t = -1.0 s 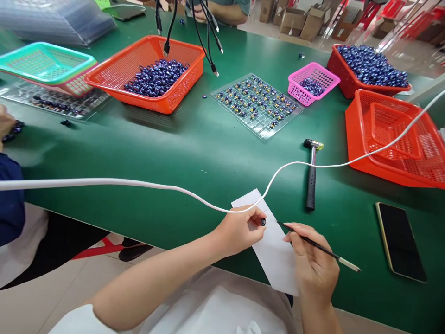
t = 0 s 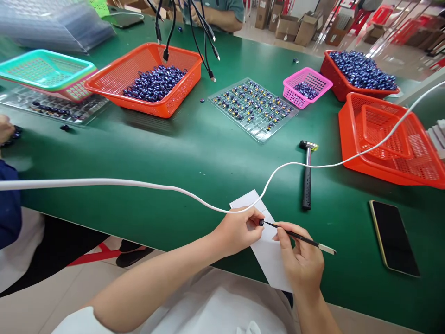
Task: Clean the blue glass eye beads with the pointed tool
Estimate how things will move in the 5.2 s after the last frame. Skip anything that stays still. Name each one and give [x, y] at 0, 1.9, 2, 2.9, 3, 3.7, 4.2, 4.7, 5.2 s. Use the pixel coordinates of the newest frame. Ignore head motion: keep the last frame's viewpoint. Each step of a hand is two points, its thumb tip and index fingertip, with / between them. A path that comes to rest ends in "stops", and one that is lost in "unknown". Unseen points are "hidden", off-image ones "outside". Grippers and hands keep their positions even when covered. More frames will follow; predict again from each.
black pointed tweezers: [300, 238] hidden [310, 235] [281, 215] [281, 215] [281, 216] [301, 219] [318, 237] [308, 243]
blue glass eye bead: [261, 223] hidden [138, 153] stops
blue glass eye bead: [202, 100] hidden [222, 127] hidden hidden hidden [233, 229] [267, 223] [267, 219]
left hand: [259, 228]/[263, 222] [219, 110]/[217, 105] [221, 137]/[226, 131] [236, 237]/[249, 221] [237, 237]/[249, 222] [238, 238]/[249, 221] [237, 227]/[246, 224] [265, 227]/[267, 216] [265, 227]/[265, 213]

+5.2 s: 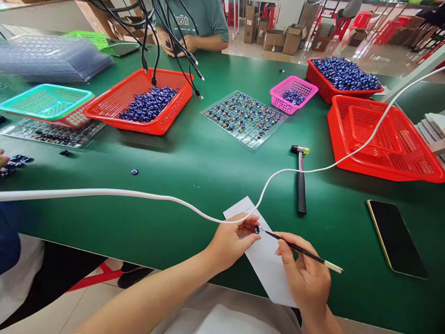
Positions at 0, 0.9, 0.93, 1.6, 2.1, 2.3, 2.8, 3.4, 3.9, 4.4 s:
black pointed tweezers: [303, 251] [297, 251] [297, 251] [296, 250] [296, 251] [296, 252] [296, 252] [295, 251] [290, 261] [297, 252]
right hand: [282, 246]/[280, 235] [276, 245]/[275, 238] [276, 245]/[276, 238] [276, 245]/[275, 237] [277, 245]/[276, 237] [276, 246]/[275, 237] [277, 247]/[275, 238] [276, 245]/[274, 237] [274, 250]/[270, 243] [277, 248]/[275, 237]

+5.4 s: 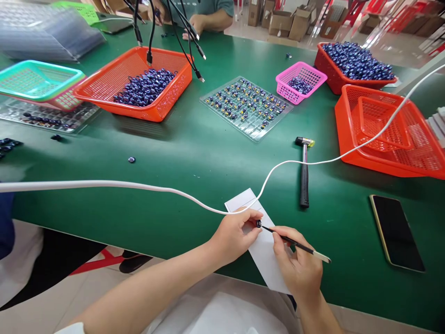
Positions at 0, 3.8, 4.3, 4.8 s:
blue glass eye bead: [258, 223] hidden [102, 151] [102, 151]
left hand: [258, 229]/[263, 220] [211, 97]/[209, 91] [202, 101]/[200, 96] [234, 193]/[239, 187]

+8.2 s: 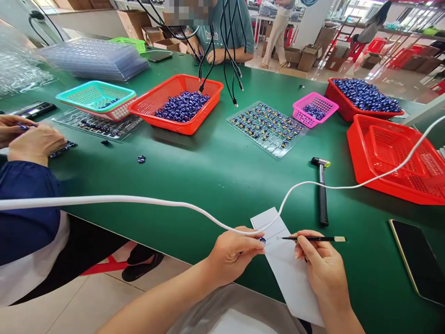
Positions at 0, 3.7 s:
blue glass eye bead: [143, 158] [194, 198]
blue glass eye bead: [262, 239] [193, 206]
left hand: [260, 248]/[265, 250] [193, 202]/[194, 195]

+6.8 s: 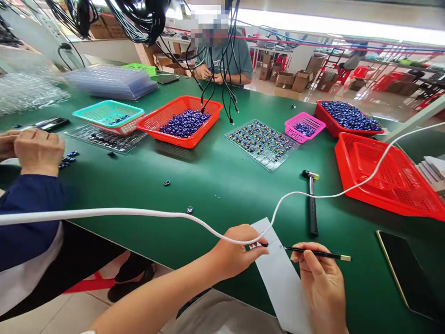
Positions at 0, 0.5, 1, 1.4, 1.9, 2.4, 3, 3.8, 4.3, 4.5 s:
black pointed tweezers: [317, 253] [314, 255] [312, 253] [311, 253] [319, 255] [314, 266] [311, 267] [303, 265] [298, 264] [302, 267]
blue glass eye bead: [265, 244] [275, 245] [275, 249] [274, 247] [270, 244] [269, 244] [269, 247] [268, 242] stops
left hand: [268, 251]/[268, 248] [276, 250]/[283, 246] [276, 253]/[282, 250] [277, 255]/[284, 244] [280, 255]/[278, 243] [277, 249]/[274, 242] [276, 250]/[274, 242] unknown
right hand: [307, 251]/[306, 246] [306, 255]/[304, 248] [306, 254]/[302, 249] [303, 255]/[300, 249] [304, 252]/[302, 247] [294, 258]/[292, 249] [290, 257]/[290, 248] unknown

